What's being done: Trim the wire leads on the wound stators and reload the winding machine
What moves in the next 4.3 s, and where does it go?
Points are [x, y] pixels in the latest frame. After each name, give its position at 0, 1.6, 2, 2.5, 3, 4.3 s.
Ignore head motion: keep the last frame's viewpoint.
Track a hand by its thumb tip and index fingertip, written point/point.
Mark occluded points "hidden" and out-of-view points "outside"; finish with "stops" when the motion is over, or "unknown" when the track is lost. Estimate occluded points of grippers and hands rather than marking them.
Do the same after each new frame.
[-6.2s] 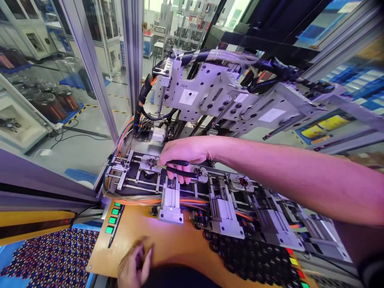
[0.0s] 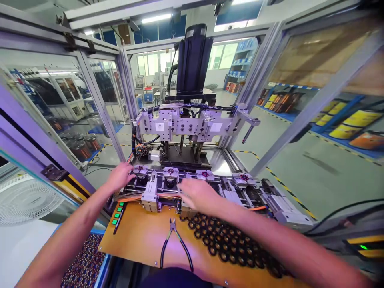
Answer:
copper-wound stator: [140, 170] [142, 225] [145, 224] stops
copper-wound stator: [171, 171] [148, 227] [146, 231] stops
copper-wound stator: [205, 174] [205, 174] [205, 174] [205, 169] hidden [144, 224]
copper-wound stator: [244, 177] [244, 177] [246, 173] [243, 174] [236, 203] [149, 228]
left hand: [136, 176]/[135, 174] [143, 229]/[146, 229] [195, 178]/[196, 173] [207, 175]/[206, 171] [182, 194]/[185, 195] [147, 243]/[142, 224]
right hand: [181, 195]/[179, 192] [160, 231]/[159, 232] [240, 176]/[240, 173] [239, 176]/[241, 173] [235, 206]/[233, 208] [200, 233]/[196, 236]

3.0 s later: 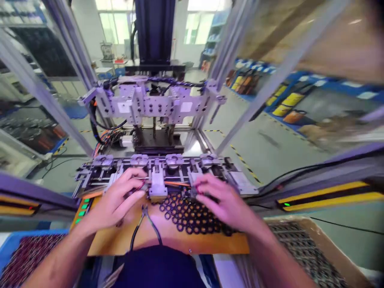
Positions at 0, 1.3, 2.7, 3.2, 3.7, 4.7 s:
copper-wound stator: [197, 190] [119, 225] stops
black unwound stator core: hidden [170, 217] [107, 162] [109, 162] [105, 163] hidden
left hand: [141, 193]/[146, 192] [112, 246]/[105, 228] [117, 235]/[109, 222] [119, 234]/[110, 221] [110, 234]/[105, 223] [117, 171]/[108, 158]
right hand: [195, 195]/[194, 197] [168, 221]/[164, 224] [101, 168]/[102, 166] [103, 166]/[105, 165] [108, 168]/[104, 170] [185, 238]/[184, 233]

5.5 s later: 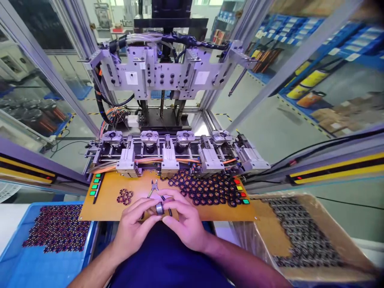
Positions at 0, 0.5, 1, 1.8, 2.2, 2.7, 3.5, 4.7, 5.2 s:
black unwound stator core: [160, 208] [144, 197] [147, 133] [148, 132] [148, 133] [148, 134] [149, 131] stops
black unwound stator core: hidden hidden hidden hidden hidden hidden [169, 205] [185, 129] [185, 131]
left hand: [157, 216]/[161, 204] [142, 203]/[143, 192] [118, 198]/[111, 190] [119, 197]/[113, 189] [119, 197]/[113, 189] [117, 197]/[111, 190] [168, 210]/[171, 198] unknown
right hand: [162, 218]/[159, 212] [144, 201]/[141, 202] [149, 133]/[147, 136] [150, 133]/[152, 138] [151, 134]/[151, 139] [158, 143]/[150, 141] [174, 207]/[172, 206] [188, 130]/[185, 131] [192, 132]/[184, 133]

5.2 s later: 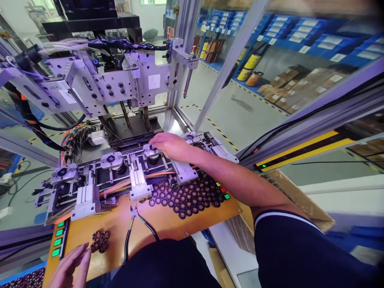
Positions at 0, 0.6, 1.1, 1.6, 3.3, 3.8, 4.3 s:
black unwound stator core: hidden hidden [186, 218] [171, 240] [189, 133] [190, 134] [190, 138]
right hand: [159, 148]/[151, 150] [159, 152]/[153, 153] [188, 218]/[183, 213] [177, 242]/[173, 243] [191, 134]/[187, 136] [195, 140]/[187, 139] [230, 168]/[223, 159]

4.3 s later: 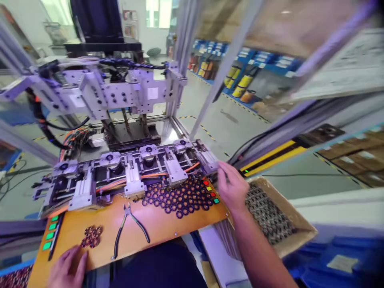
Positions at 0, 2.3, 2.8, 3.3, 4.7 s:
copper-wound stator: [94, 242] outside outside outside outside
left hand: [86, 254]/[82, 249] outside unknown

